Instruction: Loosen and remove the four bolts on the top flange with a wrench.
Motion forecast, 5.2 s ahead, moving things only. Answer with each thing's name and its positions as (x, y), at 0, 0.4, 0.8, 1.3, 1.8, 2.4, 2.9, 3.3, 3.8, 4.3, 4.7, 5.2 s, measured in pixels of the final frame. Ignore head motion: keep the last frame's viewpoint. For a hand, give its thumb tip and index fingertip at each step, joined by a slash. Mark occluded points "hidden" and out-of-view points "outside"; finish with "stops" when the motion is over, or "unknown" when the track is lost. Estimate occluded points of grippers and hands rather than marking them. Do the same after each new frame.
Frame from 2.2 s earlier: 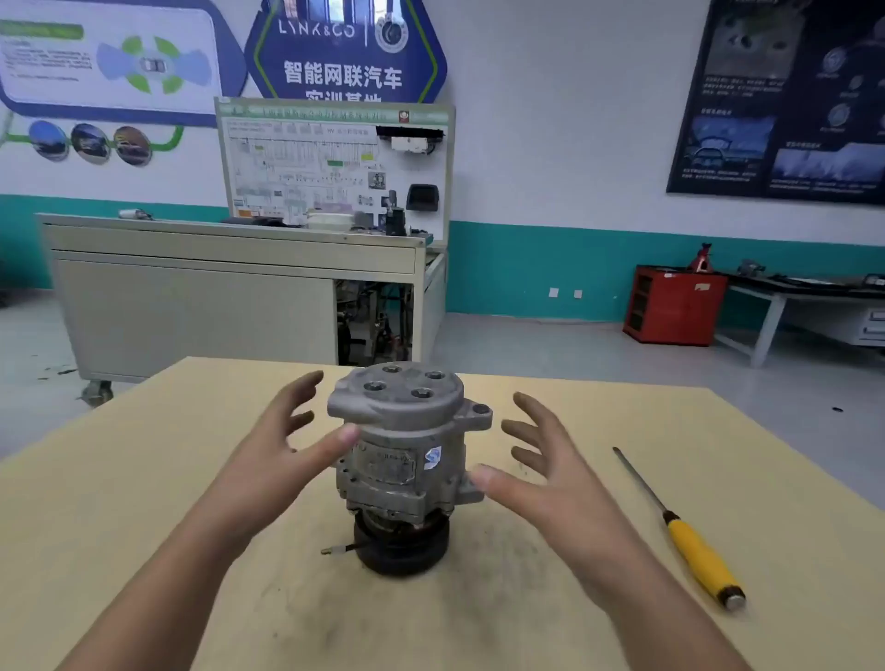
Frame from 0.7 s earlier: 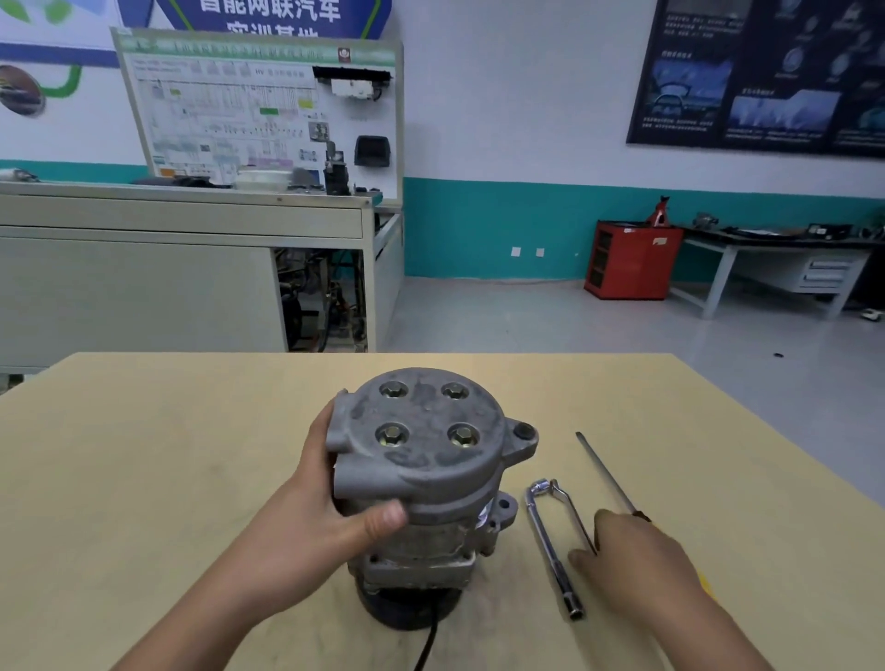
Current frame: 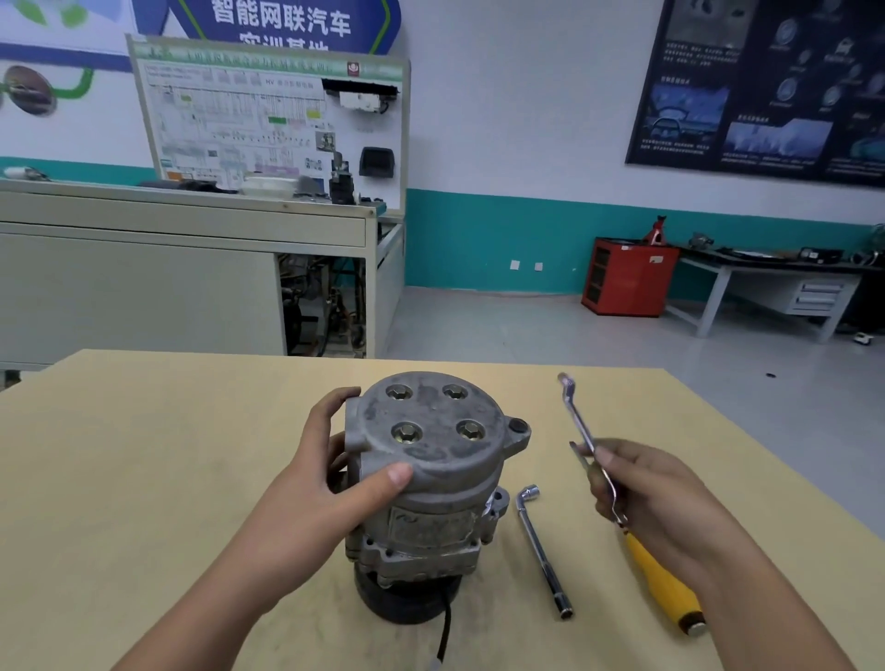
grey metal AC compressor: (423, 491) (405, 500) (401, 485) (404, 477) (408, 482) (411, 472) (414, 476) (409, 479) (410, 478) (413, 477) (410, 474) (411, 470)
silver double-ended ring wrench: (592, 450) (570, 366) (560, 332) (545, 374) (530, 323) (550, 361) (563, 379) (551, 384) (564, 418) (545, 405) (552, 406) (544, 393)
left hand: (399, 478)/(364, 380) (380, 497)/(339, 390) (388, 504)/(346, 391) (391, 503)/(349, 390) (392, 495)/(357, 386) (465, 455)/(380, 335) (454, 451)/(407, 380) (452, 448)/(402, 381) (451, 442)/(404, 381) (404, 437)/(364, 380) (415, 445)/(366, 381) (428, 469)/(388, 402)
right hand: (587, 456)/(571, 459) (586, 317)/(547, 312) (594, 287)/(562, 307) (526, 326)/(527, 269) (524, 317)/(483, 351) (605, 304)/(551, 313) (645, 318)/(588, 355) (615, 328)/(582, 377) (647, 376)/(591, 415) (621, 368)/(569, 377) (648, 373)/(585, 361) (630, 346)/(578, 371)

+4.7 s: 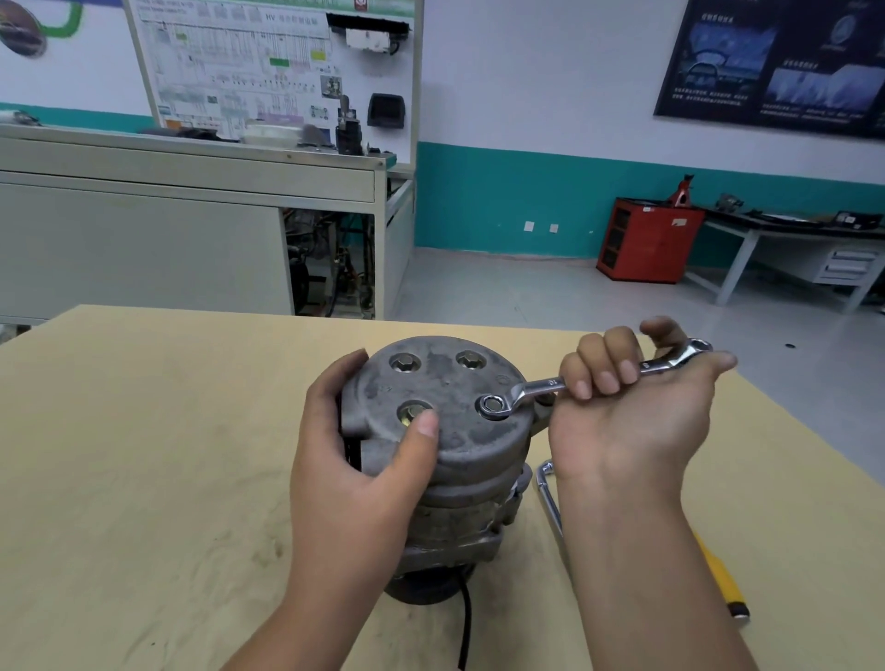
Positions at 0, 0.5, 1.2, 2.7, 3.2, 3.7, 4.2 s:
grey metal AC compressor: (436, 465) (441, 462) (461, 455) (454, 458) (475, 447) (491, 453) (478, 465)
silver double-ended ring wrench: (595, 378) (583, 362) (574, 320) (519, 309) (517, 306) (552, 313) (605, 345)
left hand: (437, 422)/(377, 344) (453, 453)/(404, 370) (465, 432)/(432, 361) (498, 457)/(449, 381) (455, 431)/(441, 368) (470, 431)/(469, 386) (404, 336)/(450, 340)
right hand: (716, 341)/(642, 325) (690, 309)/(629, 337) (595, 266)/(608, 288) (547, 265)/(550, 273) (518, 229)/(524, 254) (595, 251)/(584, 271) (667, 291)/(662, 309)

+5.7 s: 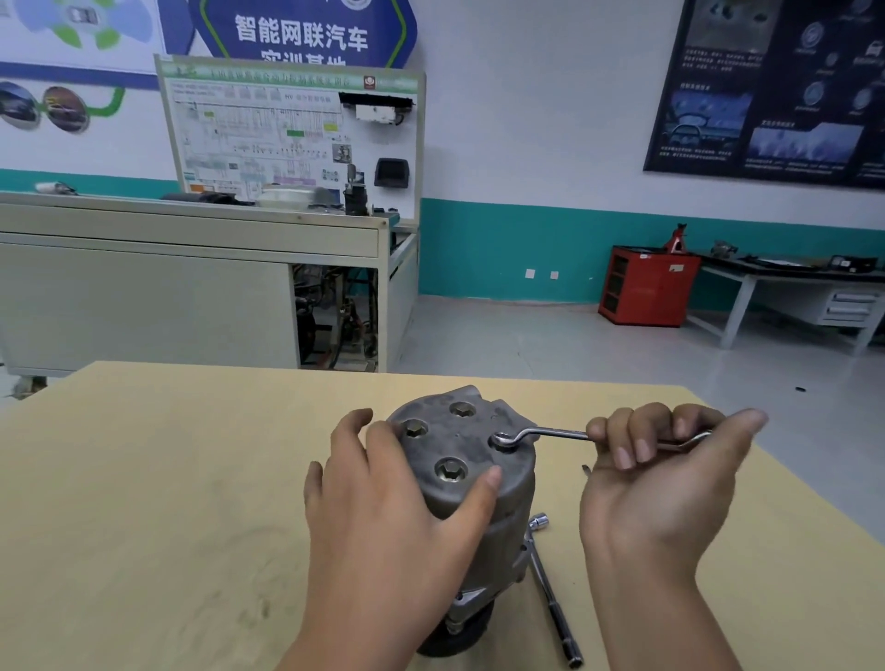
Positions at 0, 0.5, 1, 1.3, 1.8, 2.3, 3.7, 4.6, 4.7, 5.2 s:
silver double-ended ring wrench: hidden hidden (611, 449) (615, 440) (608, 428) (601, 418) (644, 406) (600, 403) (595, 402) (594, 411)

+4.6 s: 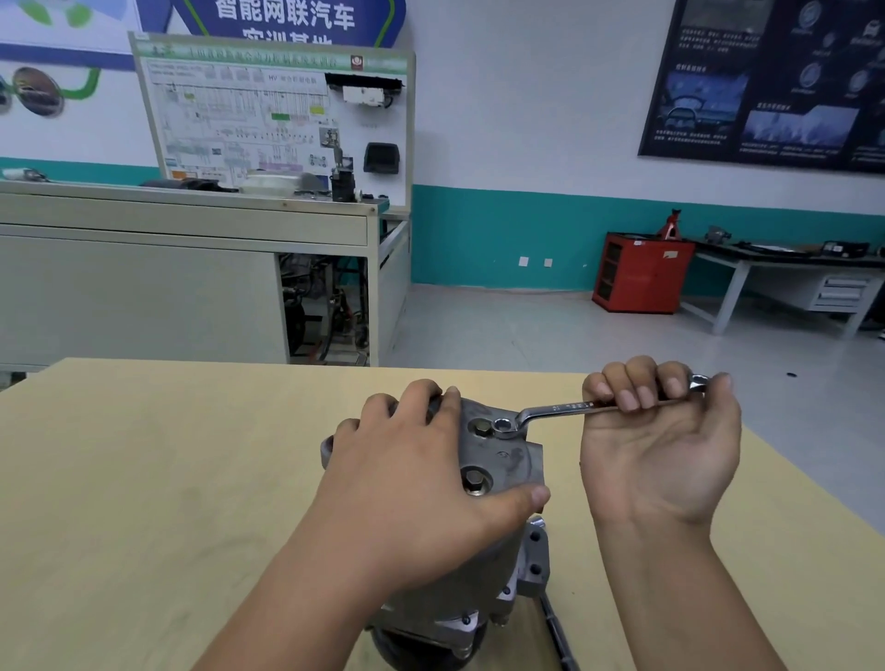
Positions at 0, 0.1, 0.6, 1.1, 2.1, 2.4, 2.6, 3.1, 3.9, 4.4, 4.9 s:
grey metal AC compressor: (437, 533) (437, 532) (443, 531) (442, 530) (437, 532) (441, 530) (444, 528) (441, 518) (437, 546) (438, 561) (440, 555)
silver double-ended ring wrench: (603, 405) (597, 404) (596, 414) (607, 426) (582, 418) (578, 413) (563, 393) (508, 379) (610, 383) (609, 504) (586, 568)
left hand: (542, 492)/(464, 366) (542, 494)/(463, 366) (548, 498)/(472, 366) (550, 497)/(502, 367) (533, 511)/(490, 379) (540, 510)/(491, 388) (523, 525)/(507, 389) (521, 531)/(506, 388) (533, 504)/(450, 388) (491, 539)/(397, 407) (493, 551)/(400, 420)
right hand: (708, 364)/(673, 394) (700, 367)/(665, 397) (720, 384)/(657, 406) (709, 395)/(652, 418) (715, 386)/(640, 414) (703, 375)/(635, 406) (644, 337)/(604, 368) (522, 297)/(514, 329) (675, 320)/(627, 347) (672, 483)/(596, 487) (647, 613)/(571, 563)

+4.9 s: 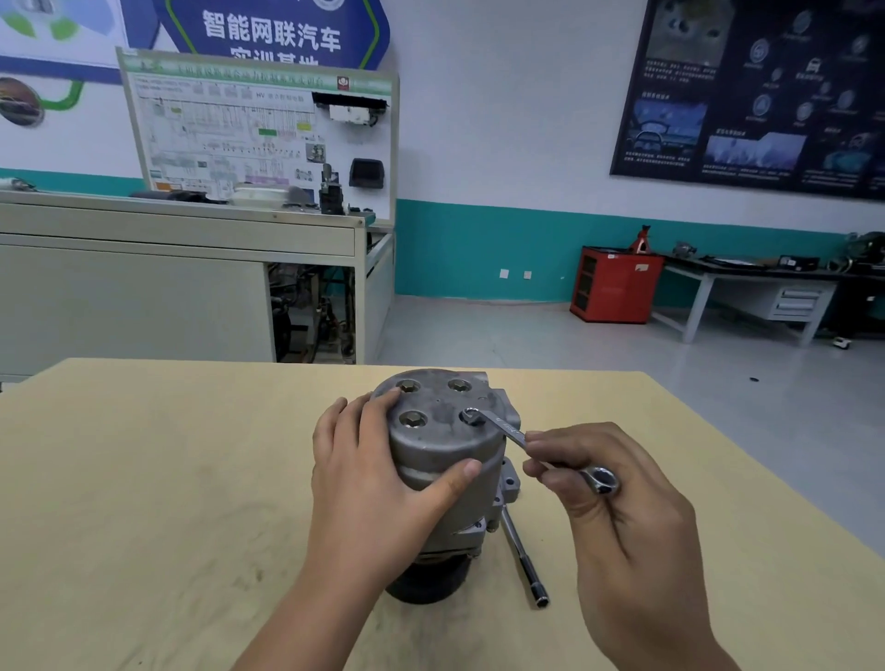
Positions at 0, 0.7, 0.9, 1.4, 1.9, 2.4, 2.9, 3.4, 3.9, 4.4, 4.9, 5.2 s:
silver double-ended ring wrench: (532, 444) (522, 461) (522, 465) (564, 434) (525, 376) (498, 367) (465, 361) (451, 357) (429, 360) (390, 391) (505, 458) (569, 418)
left hand: (474, 468)/(400, 384) (472, 464)/(398, 393) (474, 460)/(400, 393) (469, 463)/(398, 393) (491, 403)/(483, 398) (485, 392)/(490, 388) (489, 447)/(417, 360) (471, 450)/(410, 361) (476, 446)/(431, 363) (457, 447)/(427, 410) (473, 453)/(417, 392) (475, 450)/(421, 396)
right hand: (564, 453)/(525, 452) (527, 483)/(507, 468) (532, 493)/(514, 475) (638, 432)/(587, 436) (567, 324)/(536, 332) (465, 369)/(473, 378) (449, 375)/(454, 382) (441, 378)/(457, 385) (411, 364)/(427, 376) (379, 376)/(396, 395) (469, 442)/(464, 410) (545, 406)/(520, 401)

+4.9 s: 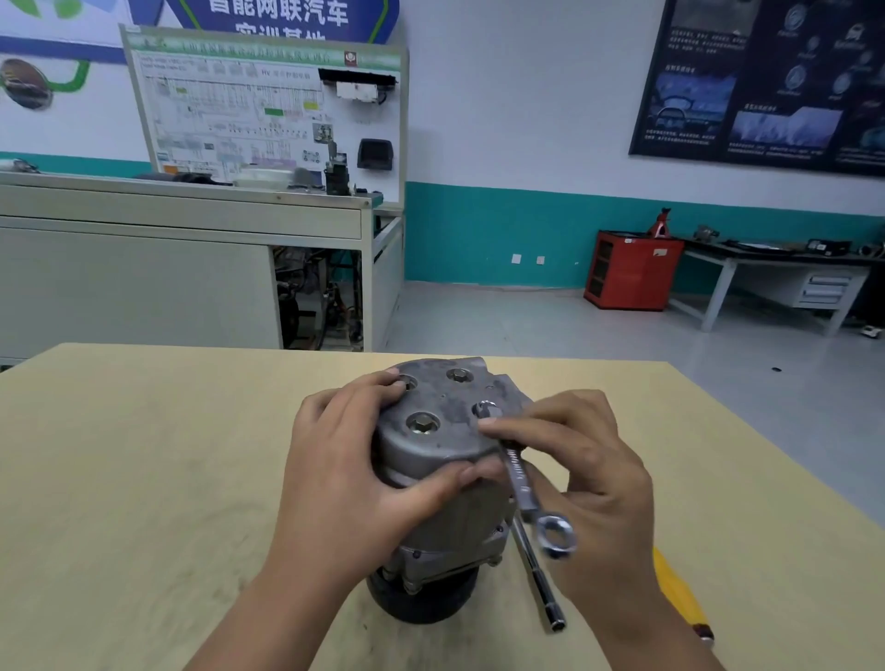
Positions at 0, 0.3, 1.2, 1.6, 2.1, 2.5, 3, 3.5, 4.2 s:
silver double-ended ring wrench: (517, 472) (598, 423) (401, 428) (589, 408) (470, 345) (389, 390) (528, 461) (539, 356) (429, 436)
left hand: (479, 463)/(414, 387) (481, 459)/(419, 392) (450, 462)/(406, 401) (448, 464)/(395, 405) (452, 467)/(402, 407) (459, 464)/(416, 394) (458, 467)/(408, 408) (452, 466)/(403, 412) (458, 466)/(409, 406)
right hand: (473, 451)/(467, 412) (568, 409)/(536, 401) (412, 418)/(404, 409) (557, 395)/(529, 373) (442, 343)/(456, 375) (400, 384)/(409, 387) (459, 454)/(473, 400) (514, 350)/(490, 375) (440, 410)/(433, 395)

